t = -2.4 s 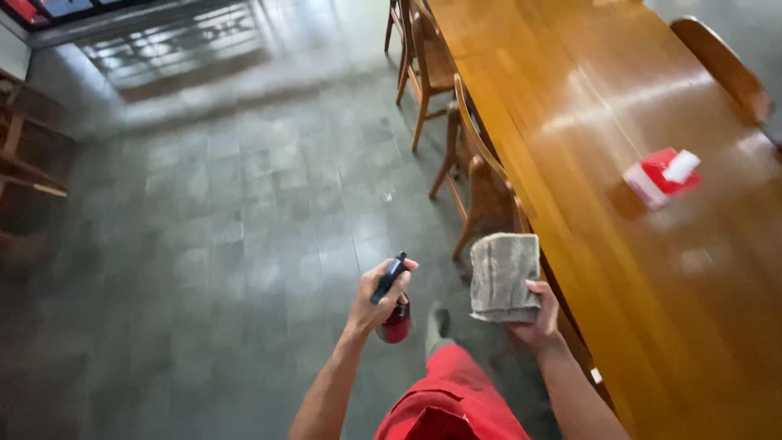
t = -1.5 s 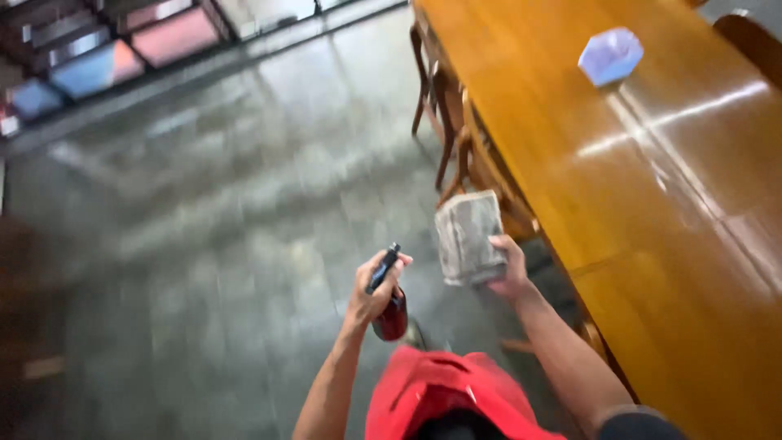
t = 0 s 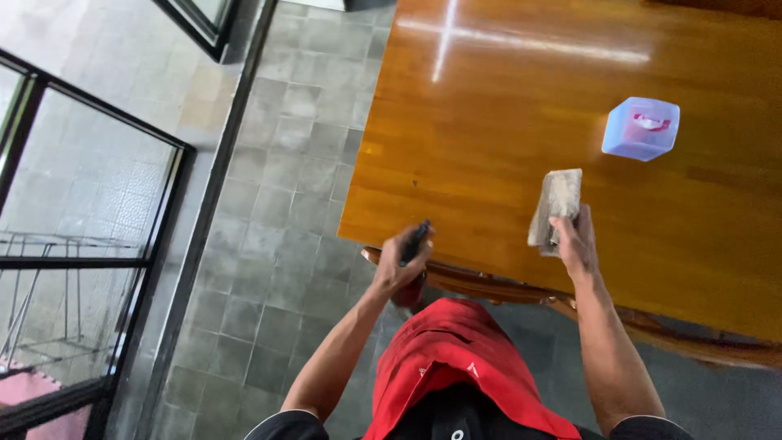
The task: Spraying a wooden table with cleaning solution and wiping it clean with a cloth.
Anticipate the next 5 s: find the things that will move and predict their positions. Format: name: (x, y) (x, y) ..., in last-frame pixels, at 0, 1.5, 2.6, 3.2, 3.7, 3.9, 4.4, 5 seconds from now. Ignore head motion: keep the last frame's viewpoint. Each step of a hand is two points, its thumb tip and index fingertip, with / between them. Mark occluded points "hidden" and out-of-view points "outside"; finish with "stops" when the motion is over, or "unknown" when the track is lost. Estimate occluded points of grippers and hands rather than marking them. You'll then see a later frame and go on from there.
dark red spray bottle with black trigger: (412, 263) (386, 165) (383, 165) (379, 174) (379, 173) (377, 171) (347, 191) (332, 182)
folded gray cleaning cloth: (556, 211) (504, 179) (502, 166) (471, 208) (478, 123) (430, 164) (466, 140) (409, 220)
left hand: (429, 245)/(429, 234) (397, 166)/(394, 140) (396, 165)/(391, 135) (391, 170)/(372, 141) (391, 170)/(368, 139) (386, 166)/(371, 139) (349, 183)/(344, 162) (331, 174)/(329, 152)
right hand: (558, 218)/(559, 208) (489, 189)/(506, 164) (488, 173)/(502, 148) (461, 227)/(462, 197) (459, 127)/(471, 107) (419, 180)/(420, 152) (448, 148)/(461, 123) (401, 239)/(398, 212)

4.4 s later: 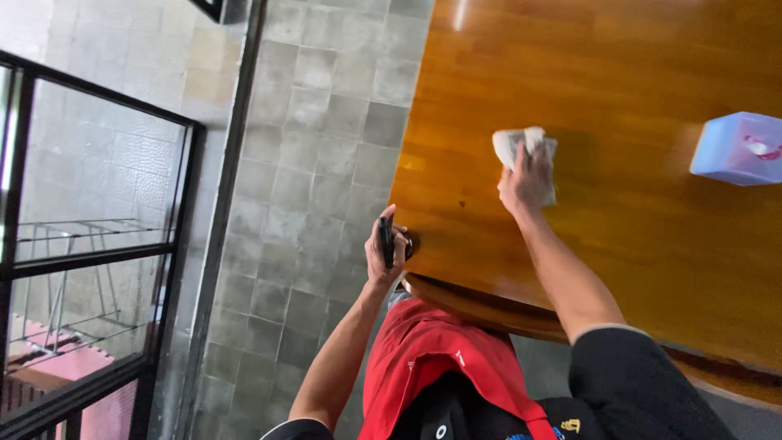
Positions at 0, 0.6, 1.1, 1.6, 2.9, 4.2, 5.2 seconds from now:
dark red spray bottle with black trigger: (395, 243) (378, 236) (365, 245) (366, 242) (448, 238) (441, 211) (437, 217)
folded gray cleaning cloth: (527, 161) (457, 255) (520, 214) (411, 245) (590, 231) (490, 173) (486, 201)
left hand: (397, 234)/(390, 208) (377, 226)/(374, 200) (365, 234)/(365, 207) (365, 230)/(365, 203) (456, 232)/(452, 209) (453, 209)/(442, 175) (448, 215)/(443, 189)
right hand: (504, 169)/(522, 140) (447, 275)/(444, 247) (502, 213)/(521, 191) (400, 259)/(391, 241) (576, 247)/(581, 223) (478, 190)/(481, 163) (475, 217)/(476, 190)

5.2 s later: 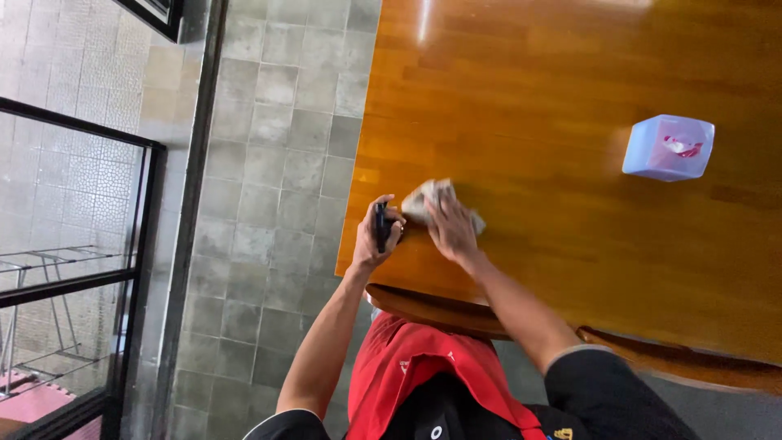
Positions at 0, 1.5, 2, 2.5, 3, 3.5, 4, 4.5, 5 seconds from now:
dark red spray bottle with black trigger: (386, 225) (338, 238) (338, 239) (359, 241) (367, 245) (381, 258) (388, 260) (417, 255) (437, 233)
folded gray cleaning cloth: (439, 207) (471, 183) (369, 158) (474, 233) (419, 215) (527, 209) (489, 274) (508, 175) (556, 236)
left hand: (397, 222)/(391, 197) (345, 229)/(337, 214) (352, 234)/(339, 209) (365, 231)/(357, 218) (380, 242)/(358, 215) (395, 250)/(393, 235) (393, 247)/(390, 235) (419, 242)/(415, 229) (444, 221)/(435, 209)
right hand: (430, 222)/(428, 196) (457, 186)/(469, 161) (365, 173)/(354, 150) (465, 249)/(464, 223) (412, 234)/(405, 209) (506, 207)/(527, 185) (479, 291)/(477, 265) (489, 181)/(501, 157) (536, 248)/(549, 222)

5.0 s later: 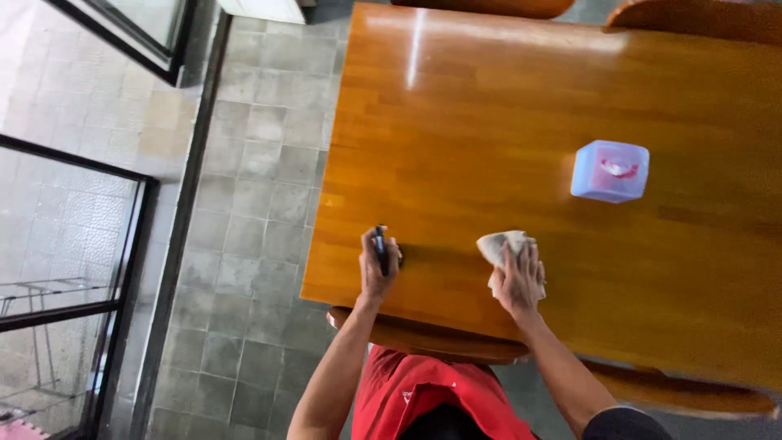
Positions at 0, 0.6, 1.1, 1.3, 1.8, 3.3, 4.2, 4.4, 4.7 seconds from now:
dark red spray bottle with black trigger: (386, 253) (375, 262) (335, 266) (325, 274) (299, 287) (246, 331) (389, 282) (410, 275) (427, 278)
folded gray cleaning cloth: (510, 258) (400, 209) (448, 245) (424, 185) (363, 248) (322, 262) (488, 303) (513, 283) (475, 272)
left hand: (393, 242)/(384, 230) (381, 251)/(375, 238) (336, 253)/(332, 242) (326, 262)/(321, 251) (300, 273)/(293, 262) (240, 316)/(232, 307) (395, 264)/(395, 249) (418, 263)/(422, 244) (443, 274)/(447, 258)
right hand: (492, 270)/(501, 244) (394, 227)/(387, 206) (438, 268)/(438, 241) (409, 197)/(415, 175) (363, 269)/(351, 249) (315, 279)/(304, 258) (479, 317)/(470, 297) (496, 294)/(501, 272) (466, 289)/(473, 267)

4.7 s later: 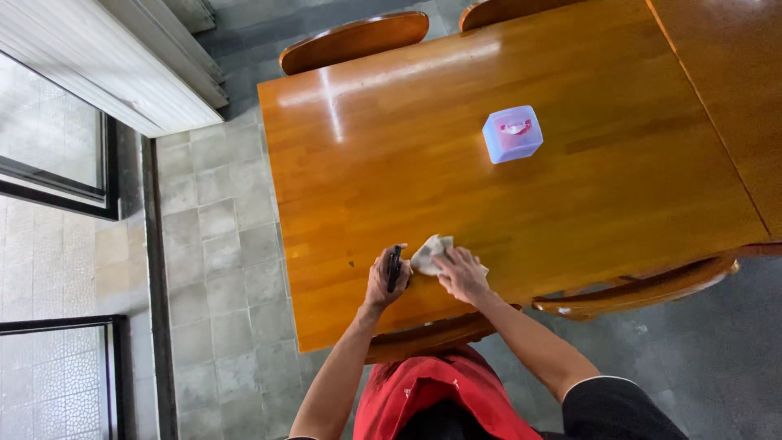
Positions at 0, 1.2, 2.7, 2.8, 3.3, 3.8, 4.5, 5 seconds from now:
dark red spray bottle with black trigger: (395, 271) (413, 234) (428, 221) (427, 220) (426, 227) (449, 256) (547, 280) (573, 290)
folded gray cleaning cloth: (442, 258) (479, 239) (483, 234) (512, 252) (509, 225) (557, 291) (740, 282) (729, 260)
left hand: (407, 262)/(404, 247) (420, 224)/(417, 213) (429, 207)/(424, 195) (429, 208)/(424, 196) (430, 217)/(424, 201) (460, 246)/(459, 228) (579, 253)/(569, 253) (606, 272)/(600, 266)
right hand: (441, 276)/(438, 254) (464, 249)/(476, 225) (476, 252)/(466, 228) (513, 270)/(495, 252) (490, 235)/(500, 215) (588, 289)/(555, 268) (768, 291)/(749, 259) (741, 261)/(730, 243)

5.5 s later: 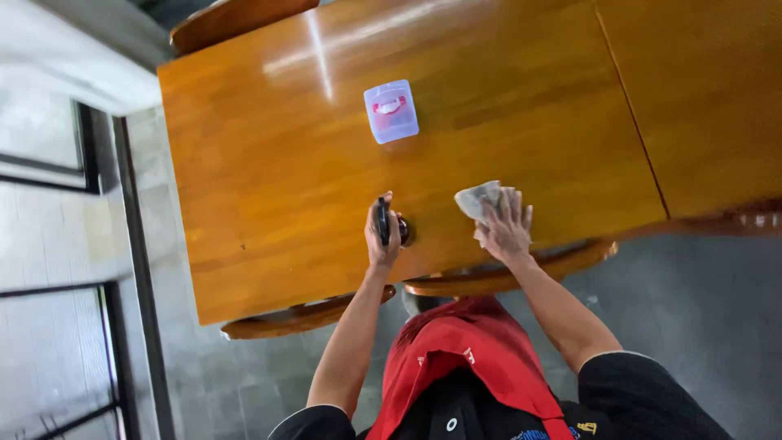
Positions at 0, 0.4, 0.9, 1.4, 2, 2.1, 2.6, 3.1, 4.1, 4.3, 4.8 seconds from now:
dark red spray bottle with black trigger: (392, 226) (398, 226) (398, 228) (402, 215) (416, 188) (419, 187) (427, 184) (479, 170) (438, 208) (395, 257) (367, 304)
folded gray cleaning cloth: (486, 207) (469, 136) (487, 163) (489, 207) (467, 161) (499, 183) (518, 108) (619, 112) (581, 187) (496, 198) (406, 257)
left hand: (390, 213)/(389, 198) (395, 214)/(390, 203) (402, 217)/(392, 204) (404, 204)/(396, 191) (419, 175)/(408, 165) (422, 175)/(408, 165) (428, 178)/(417, 161) (480, 165)/(475, 145) (436, 200)/(427, 182) (393, 250)/(378, 233) (361, 298)/(343, 284)
right hand: (476, 224)/(486, 196) (453, 148)/(463, 121) (486, 185)/(477, 157) (490, 231)/(477, 205) (468, 179)/(455, 157) (502, 209)/(486, 183) (507, 124)/(511, 98) (600, 137)/(606, 107) (566, 197)/(581, 173) (483, 214)/(489, 186) (404, 284)/(387, 262)

